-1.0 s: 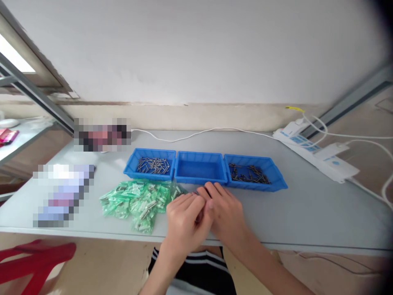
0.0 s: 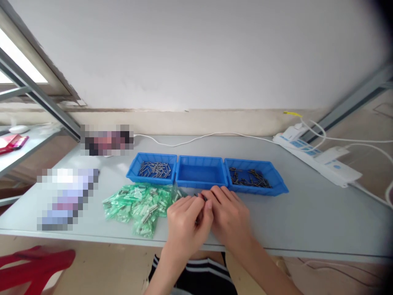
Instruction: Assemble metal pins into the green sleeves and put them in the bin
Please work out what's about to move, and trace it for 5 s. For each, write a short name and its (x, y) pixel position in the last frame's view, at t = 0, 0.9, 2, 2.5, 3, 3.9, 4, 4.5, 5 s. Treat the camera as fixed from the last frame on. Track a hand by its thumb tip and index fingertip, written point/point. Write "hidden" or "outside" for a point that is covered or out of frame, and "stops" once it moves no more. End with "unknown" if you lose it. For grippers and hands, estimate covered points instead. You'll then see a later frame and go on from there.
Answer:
handful of dark metal pins: (242, 177) (242, 177) (238, 175) hidden hidden (244, 168) (247, 165) (251, 165) (256, 165)
right hand: (204, 196)/(203, 201) (238, 174)/(232, 173) (235, 171)/(234, 180) (230, 170)/(232, 177) (232, 169)/(238, 186) (232, 161)/(242, 176) (235, 158)/(242, 173) (240, 160)/(247, 171) (243, 155)/(255, 172)

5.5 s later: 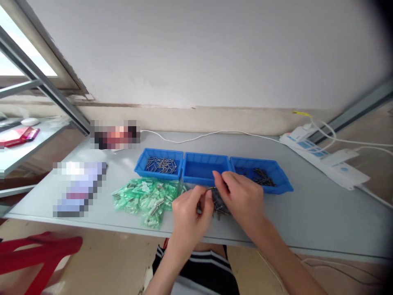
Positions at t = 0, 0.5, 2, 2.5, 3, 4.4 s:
handful of dark metal pins: (221, 188) (212, 197) (218, 191) (216, 203) stops
handful of dark metal pins: hidden hidden hidden (255, 178) (243, 173) hidden
left hand: (206, 192)/(208, 204) (203, 190)/(207, 196) (216, 226)/(207, 231) (216, 224)/(206, 233) (212, 218)/(206, 233) (210, 217)/(205, 233)
right hand: (217, 173)/(226, 191) (209, 185)/(212, 197) (215, 181)/(220, 197) (295, 174)/(273, 182) (238, 177)/(234, 171) (235, 169)/(239, 184)

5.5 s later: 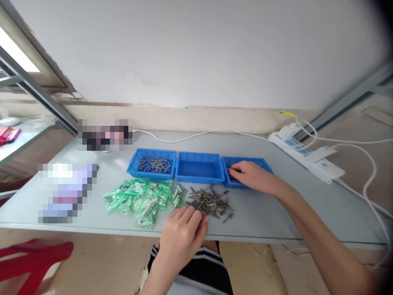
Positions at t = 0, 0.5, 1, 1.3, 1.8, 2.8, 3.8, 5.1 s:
handful of dark metal pins: (237, 170) (249, 160) (202, 197) (201, 197) (203, 195) (210, 200) stops
right hand: (226, 170)/(239, 179) (235, 153)/(249, 167) (196, 184)/(203, 196) (196, 185)/(202, 196) (198, 184)/(204, 196) (242, 182)/(223, 192) (239, 172)/(242, 175) (238, 169)/(241, 183)

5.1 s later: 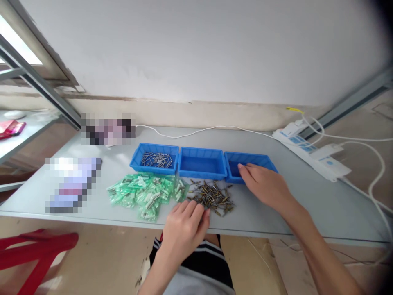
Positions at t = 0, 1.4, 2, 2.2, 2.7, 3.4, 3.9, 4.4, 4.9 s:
handful of dark metal pins: hidden (244, 169) (249, 156) (252, 161) (205, 190) (199, 191) (200, 191) (211, 195) (211, 195)
right hand: (240, 166)/(243, 179) (235, 168)/(248, 177) (237, 148)/(254, 163) (238, 148)/(251, 168) (195, 175)/(202, 191) (193, 177)/(198, 191) (194, 178)/(201, 191) (229, 165)/(222, 171) (231, 166)/(227, 160)

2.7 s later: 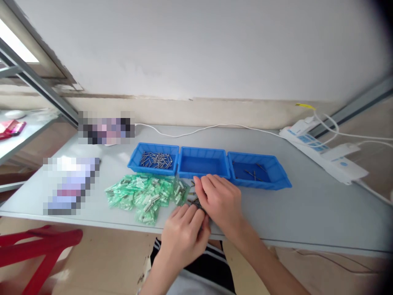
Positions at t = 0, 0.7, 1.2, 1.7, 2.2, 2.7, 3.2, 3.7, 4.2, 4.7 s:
handful of dark metal pins: (205, 193) (199, 194) (201, 194) (212, 198) stops
right hand: (195, 177)/(202, 194) (193, 180)/(199, 193) (193, 181)/(201, 194) (232, 167)/(224, 173) (234, 167)/(230, 160) (229, 167)/(235, 173) (230, 166)/(233, 169) (230, 166)/(233, 174) (231, 164)/(234, 178) (231, 164)/(238, 181)

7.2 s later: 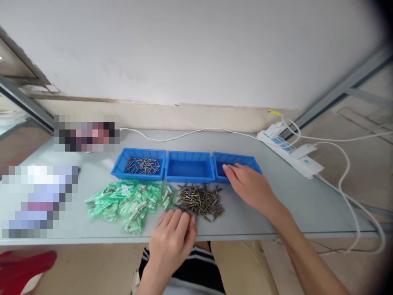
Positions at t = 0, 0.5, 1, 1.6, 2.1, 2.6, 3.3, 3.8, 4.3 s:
blue plastic bin: (237, 167) (237, 167) (237, 167) (237, 167) (237, 167) (248, 172) (269, 182) (231, 188) (222, 190)
left hand: (190, 216)/(189, 232) (191, 216)/(189, 232) (190, 216)/(189, 232) (190, 216)/(189, 231) (191, 216)/(189, 232) (191, 216)/(189, 232) (189, 216)/(192, 214) (187, 214)/(186, 201) (193, 216)/(194, 195)
right hand: (226, 166)/(228, 177) (221, 166)/(226, 180) (223, 164)/(228, 180) (208, 171)/(203, 185) (236, 164)/(234, 166) unknown

